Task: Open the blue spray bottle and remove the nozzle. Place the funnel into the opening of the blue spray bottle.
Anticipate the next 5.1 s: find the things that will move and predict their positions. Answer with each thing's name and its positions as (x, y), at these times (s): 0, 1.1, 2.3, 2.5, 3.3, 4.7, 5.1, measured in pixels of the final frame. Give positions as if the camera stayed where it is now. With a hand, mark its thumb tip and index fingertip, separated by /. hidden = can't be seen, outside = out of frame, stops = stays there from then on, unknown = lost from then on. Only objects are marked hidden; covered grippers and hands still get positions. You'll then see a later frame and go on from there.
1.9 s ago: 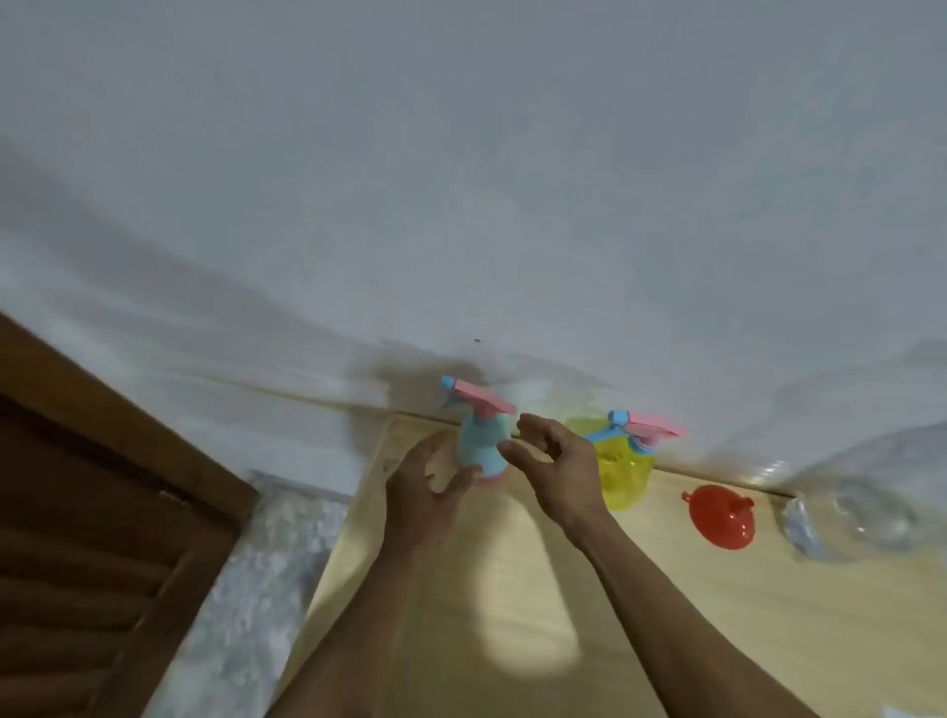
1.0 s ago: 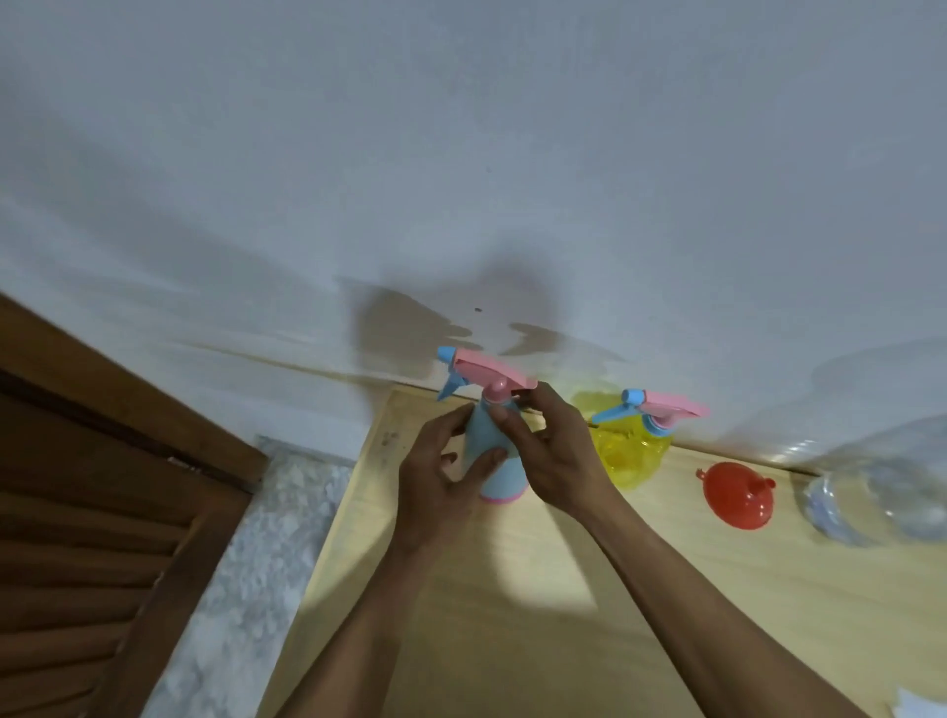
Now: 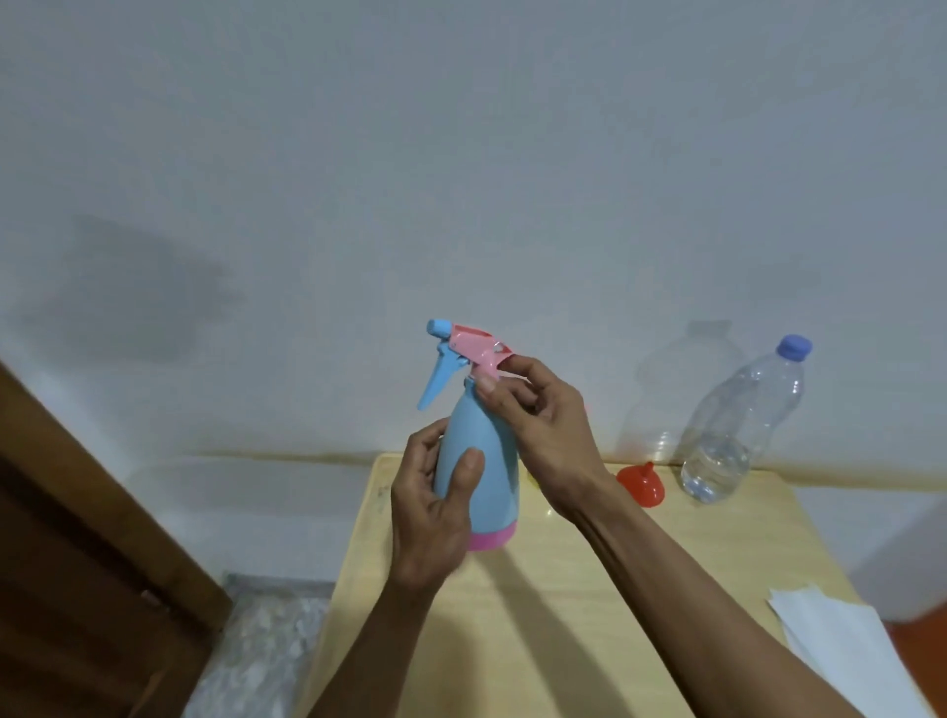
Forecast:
blue spray bottle body: (478, 466) (511, 440) (522, 482) (522, 509) (533, 575) stops
pink and blue spray nozzle with tube: (469, 348) (520, 313) (758, 259) (693, 386) (599, 538) (608, 539) (608, 539)
left hand: (474, 449)/(458, 422) (510, 421)/(488, 394) (551, 492)/(509, 446) (549, 515)/(508, 475) (559, 585)/(522, 543) stops
right hand: (477, 379)/(482, 377) (519, 342)/(515, 339) (725, 286)/(727, 283) (684, 402)/(686, 409) (606, 549)/(620, 563) (643, 493)/(640, 465) (636, 488)/(635, 454)

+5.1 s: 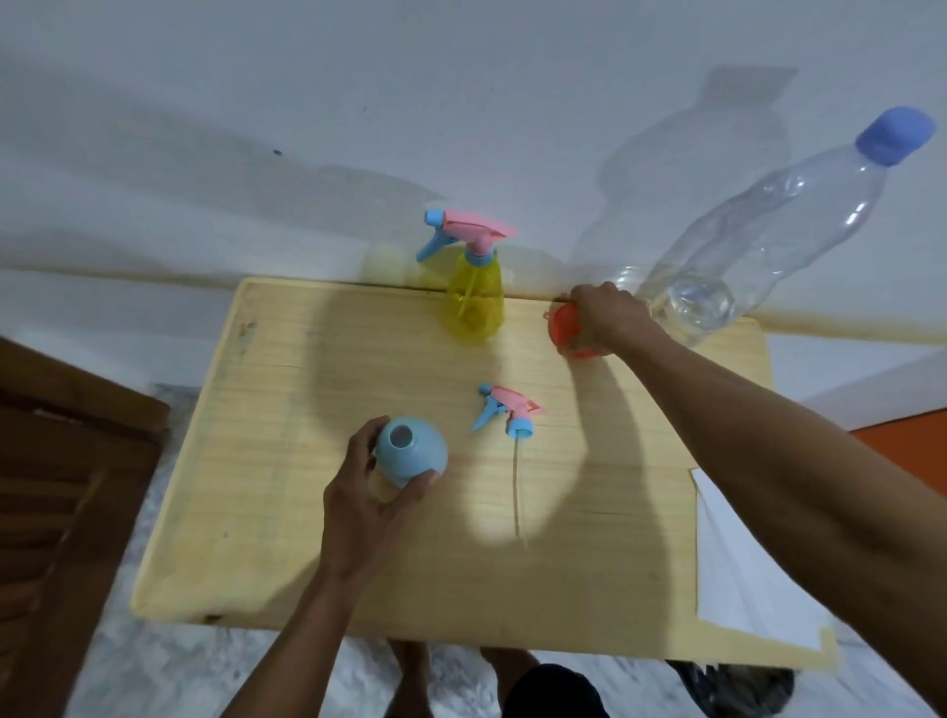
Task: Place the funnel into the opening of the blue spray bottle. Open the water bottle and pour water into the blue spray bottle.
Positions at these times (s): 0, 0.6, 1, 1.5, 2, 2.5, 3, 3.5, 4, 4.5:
blue spray bottle body: (411, 453) (411, 457) (408, 459) (401, 461) (394, 467) (406, 469) (412, 459) stops
red funnel: (565, 327) (534, 354) (401, 389) (379, 415) (389, 438) stops
clear plastic water bottle: (777, 234) (777, 234) (777, 234) (777, 234) (777, 234) (777, 234) (777, 234) (768, 251) (753, 266) (677, 434)
blue water bottle cap: (895, 135) (895, 135) (895, 135) (895, 135) (895, 135) (895, 135) (895, 135) (884, 142) (889, 153) (828, 356)
left hand: (435, 477)/(390, 423) (431, 484)/(392, 428) (428, 487)/(390, 427) (428, 489)/(390, 432) (423, 488)/(395, 440) (417, 518)/(361, 477) (614, 481)/(583, 445) (799, 257)/(723, 189) (808, 269)/(737, 213) (727, 456)/(655, 371)
right hand: (564, 348)/(574, 304) (539, 343)/(531, 324) (392, 410)/(436, 352) (365, 457)/(419, 378) (371, 489)/(432, 410) (490, 502)/(541, 443) (822, 323)/(828, 319) (855, 150)/(866, 125) (861, 160)/(859, 137) (780, 362)/(794, 321)

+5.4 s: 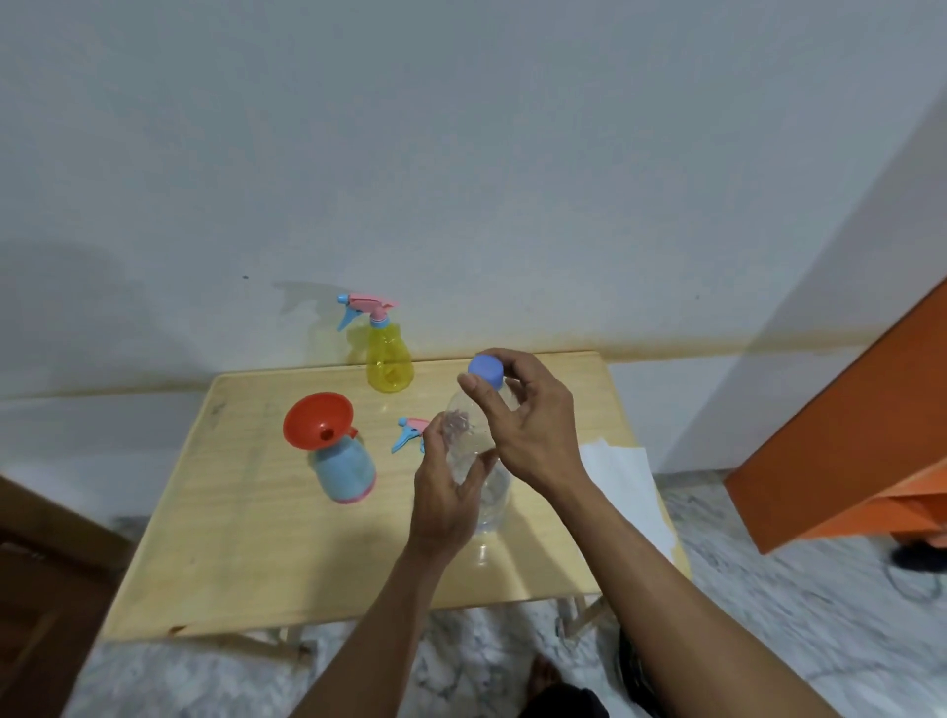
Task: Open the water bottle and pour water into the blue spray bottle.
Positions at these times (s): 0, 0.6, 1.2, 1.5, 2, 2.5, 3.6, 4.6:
clear plastic water bottle: (478, 449) (480, 449) (480, 449) (480, 445) (477, 440) (476, 443) (478, 429) (469, 378)
blue water bottle cap: (485, 370) (487, 368) (493, 363) (575, 316) (541, 478) (542, 490) stops
left hand: (493, 449)/(461, 409) (498, 449)/(463, 415) (502, 448)/(464, 415) (496, 447)/(463, 414) (496, 448)/(455, 421) (494, 449)/(454, 421) (358, 408)/(275, 409) (360, 418)/(294, 402)
right hand: (463, 373)/(476, 364) (476, 372)/(480, 355) (472, 371)/(484, 338) (558, 316)/(575, 302) (533, 482)/(545, 470) (533, 492)/(554, 469) (430, 433)/(501, 367) (414, 378)/(427, 279)

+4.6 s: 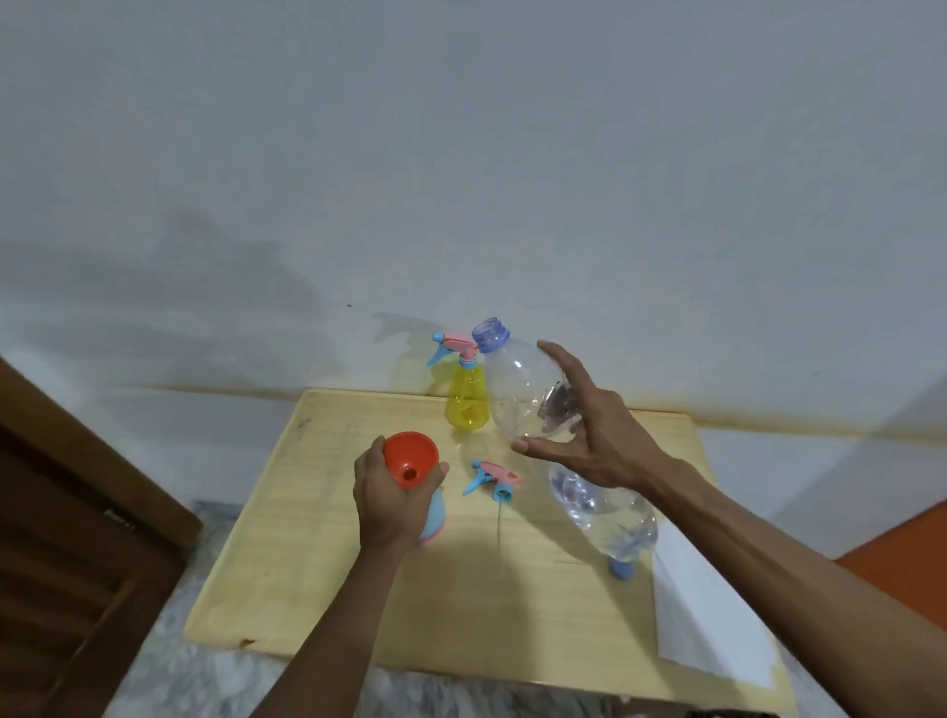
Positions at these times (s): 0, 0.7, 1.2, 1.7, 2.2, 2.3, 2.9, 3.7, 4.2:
clear plastic water bottle: (562, 441) (565, 467) (558, 469) (559, 466) (558, 465) (558, 465) (566, 464) stops
right hand: (517, 445)/(540, 342) (509, 485)/(490, 394) (506, 490)/(477, 402) (511, 490)/(477, 404) stops

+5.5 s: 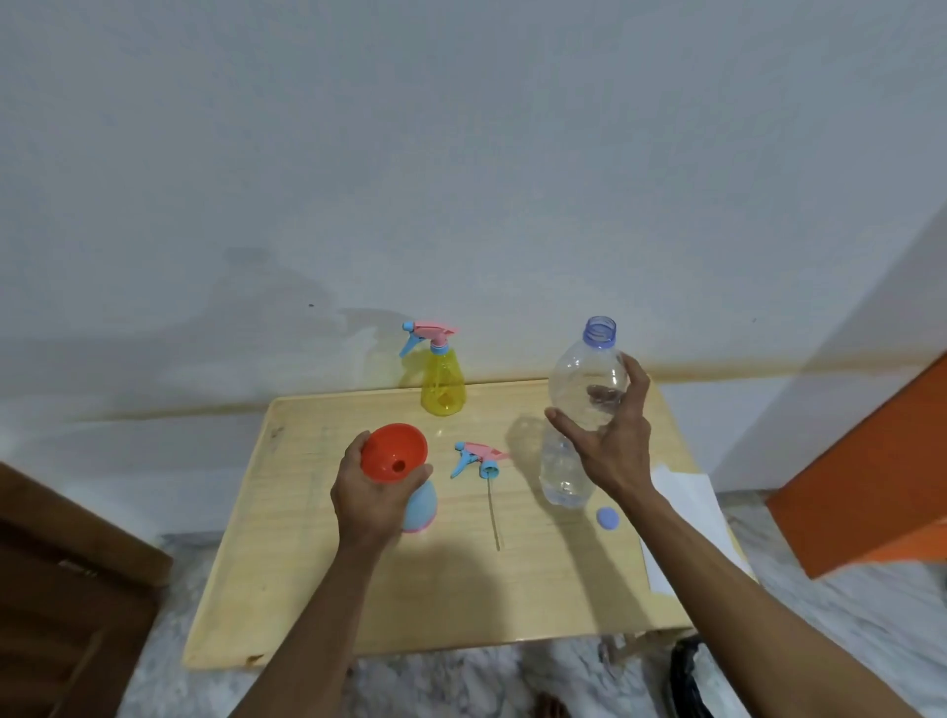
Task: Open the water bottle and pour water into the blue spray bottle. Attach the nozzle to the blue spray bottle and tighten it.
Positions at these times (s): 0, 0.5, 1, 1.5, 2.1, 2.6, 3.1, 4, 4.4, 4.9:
blue spray bottle body: (417, 503) (417, 503) (417, 503) (417, 503) (417, 503) (417, 503) (417, 503) (403, 493) (406, 491) (389, 474)
pink and blue spray nozzle with tube: (478, 454) (478, 454) (478, 454) (478, 454) (478, 454) (478, 454) (478, 454) (480, 455) (483, 461) (468, 438)
red funnel: (394, 452) (393, 453) (394, 453) (393, 439) (515, 477) (522, 486) (528, 484) (507, 499) stops
clear plastic water bottle: (583, 412) (597, 419) (602, 423) (602, 423) (602, 419) stops
left hand: (431, 467)/(371, 433) (431, 469)/(370, 433) (431, 468)/(370, 434) (431, 454)/(364, 426) (539, 466)/(492, 466) (546, 479)/(495, 483) (562, 498)/(507, 481) (423, 509)/(367, 473) (438, 497)/(386, 466) (413, 476)/(374, 452)
right hand: (546, 415)/(616, 358) (561, 421)/(632, 374) (562, 432)/(639, 379) (564, 436)/(639, 382) (570, 439)/(640, 384) (568, 438)/(637, 383) (569, 444)/(651, 389) (477, 448)/(492, 452) (470, 452)/(502, 451) (456, 433)/(483, 447)

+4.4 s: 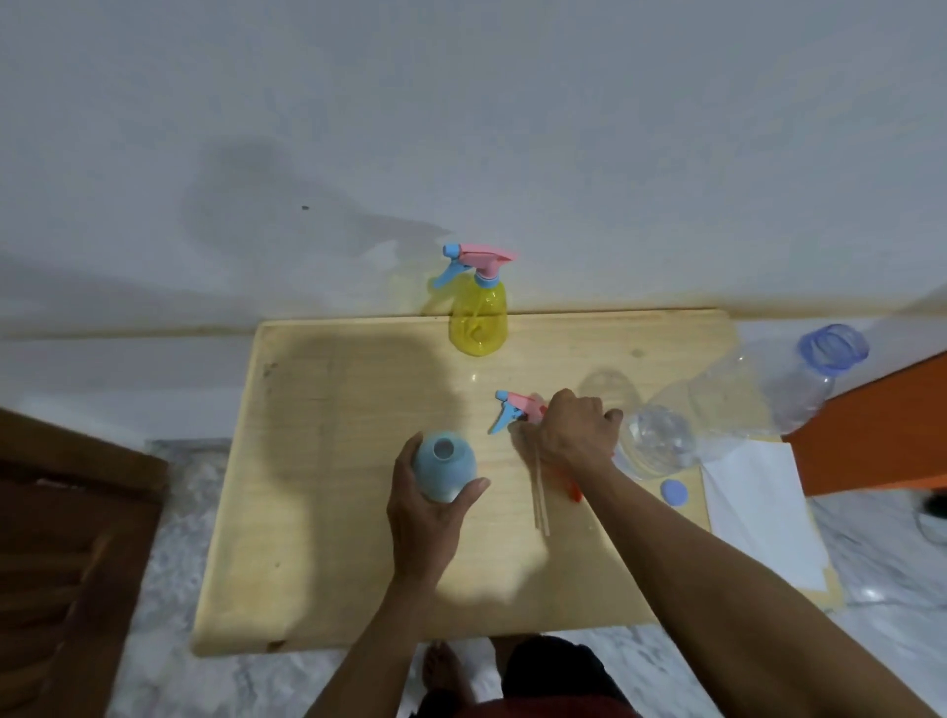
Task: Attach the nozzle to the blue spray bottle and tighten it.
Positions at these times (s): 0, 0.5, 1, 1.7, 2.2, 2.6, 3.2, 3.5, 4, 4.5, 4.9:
blue spray bottle body: (445, 466) (428, 453) (402, 428) (418, 474) (422, 469) (401, 466) (388, 450) (385, 459) (387, 459) (397, 452) (413, 426)
pink and blue spray nozzle with tube: (519, 407) (505, 382) (634, 152) outside (403, 231) (379, 214) (370, 192) (368, 187) (375, 170) (375, 161) (408, 128)
left hand: (490, 482)/(420, 437) (463, 465)/(406, 424) (426, 458)/(377, 387) (455, 539)/(387, 398) (434, 517)/(387, 374) (395, 508)/(371, 375) (378, 488)/(356, 353) (372, 496)/(355, 365) (373, 489)/(357, 371) (391, 478)/(366, 361) (408, 454)/(378, 321)
right hand: (521, 416)/(557, 412) (507, 396)/(539, 412) (594, 224)/(570, 239) outside (378, 339)/(339, 314) (336, 350)/(352, 340) (326, 301)/(312, 305) (318, 304)/(294, 287) (332, 258)/(326, 269) (332, 286)/(329, 257) (366, 268)/(353, 274)

